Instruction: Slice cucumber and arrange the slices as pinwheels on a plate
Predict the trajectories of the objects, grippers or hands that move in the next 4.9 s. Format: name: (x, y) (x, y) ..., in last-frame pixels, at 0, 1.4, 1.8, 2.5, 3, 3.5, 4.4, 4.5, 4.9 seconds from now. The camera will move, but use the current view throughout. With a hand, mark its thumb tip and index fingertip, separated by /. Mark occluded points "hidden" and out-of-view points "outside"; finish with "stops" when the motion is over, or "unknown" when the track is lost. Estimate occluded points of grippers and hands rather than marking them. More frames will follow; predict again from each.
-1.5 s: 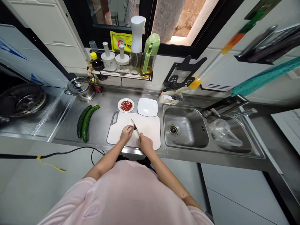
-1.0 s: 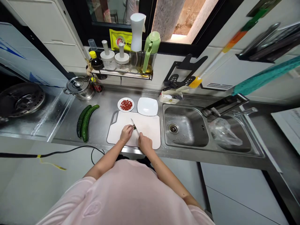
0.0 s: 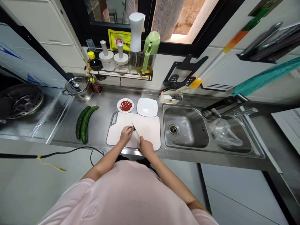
kitchen knife with black handle: (137, 133) (136, 130) (134, 127) (136, 131) (134, 127) (136, 130) (133, 126) (133, 126) (135, 129)
right hand: (142, 143)/(141, 141) (141, 140)/(140, 138) (140, 137)/(138, 135) (141, 140)/(140, 138) (139, 136)/(138, 134) (140, 140)/(140, 138) (139, 135)/(137, 133) (138, 134)/(137, 132) (141, 138)/(139, 136)

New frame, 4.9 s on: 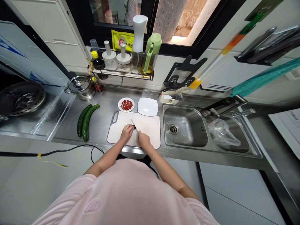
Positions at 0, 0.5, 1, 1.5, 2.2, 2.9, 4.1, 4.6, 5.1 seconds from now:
kitchen knife with black handle: (135, 128) (135, 127) (135, 127) (137, 130) (136, 129) (139, 134) (142, 131) (144, 131) (146, 134)
left hand: (133, 129)/(135, 127) (133, 129)/(135, 127) (133, 129)/(135, 127) (133, 129)/(135, 127) (133, 129)/(135, 127) (133, 129)/(135, 127) (132, 129)/(134, 127) (131, 128)/(132, 126) (140, 129)/(140, 127)
right hand: (141, 137)/(139, 135) (141, 136)/(139, 134) (141, 136)/(139, 134) (142, 139)/(140, 137) (141, 137)/(139, 135) (144, 144)/(143, 141) (148, 137)/(146, 135) (148, 137)/(149, 130) (148, 138)/(147, 131)

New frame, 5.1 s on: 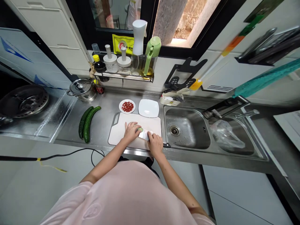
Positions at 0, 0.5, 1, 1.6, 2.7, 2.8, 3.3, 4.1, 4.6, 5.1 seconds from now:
kitchen knife with black handle: (147, 136) (149, 134) (149, 134) (148, 134) (145, 128) (144, 127) (139, 128) (136, 129) (136, 129) (138, 133)
round cucumber slice: (141, 129) (124, 117) (121, 115) stops
left hand: (141, 130)/(141, 128) (125, 117)/(123, 118) (121, 116)/(121, 115) (123, 117)/(121, 115) (129, 131)/(130, 129) (130, 131)/(131, 129) (133, 131)/(135, 129) stops
right hand: (149, 139)/(148, 132) (155, 141)/(155, 134) (155, 141)/(155, 134) (154, 141)/(154, 134) (149, 134)/(149, 133) (148, 134)/(147, 133) (143, 135)/(144, 136) (140, 137)/(141, 136) (140, 137)/(141, 137) (143, 143)/(142, 142)

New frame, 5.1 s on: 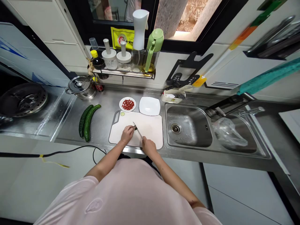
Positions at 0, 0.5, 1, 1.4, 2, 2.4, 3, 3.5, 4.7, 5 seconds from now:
kitchen knife with black handle: (139, 132) (138, 131) (135, 126) (135, 125) (134, 124) (134, 123) (136, 127) (134, 125) stops
right hand: (144, 141)/(143, 141) (144, 140)/(143, 139) (142, 136)/(140, 135) (141, 134)/(140, 134) (139, 133)/(139, 132) (139, 132)/(139, 132) (142, 136)/(141, 136) (140, 133)/(139, 132) (141, 134)/(139, 134) (140, 132)/(138, 131)

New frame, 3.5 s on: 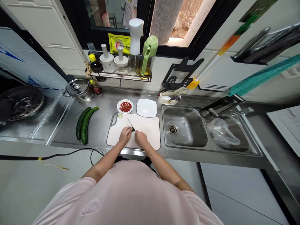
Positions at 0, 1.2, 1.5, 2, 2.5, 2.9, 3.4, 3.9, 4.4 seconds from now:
right hand: (137, 134)/(136, 134) (138, 135)/(137, 135) (137, 133)/(136, 132) (140, 139)/(139, 138) (139, 135)/(137, 135) (137, 133)/(135, 132) (137, 134)/(136, 133) (140, 138)/(139, 137) (141, 139)/(140, 138)

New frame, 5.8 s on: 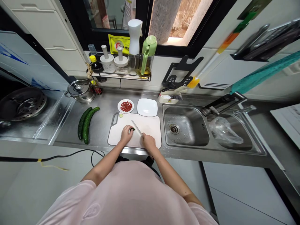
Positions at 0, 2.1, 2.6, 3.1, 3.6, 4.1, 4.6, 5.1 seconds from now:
kitchen knife with black handle: (138, 129) (148, 133) (148, 132) (149, 127) (137, 128) stops
right hand: (143, 137)/(143, 137) (154, 140)/(154, 133) (154, 140)/(154, 133) (151, 134)/(150, 134) (142, 135)/(142, 135) stops

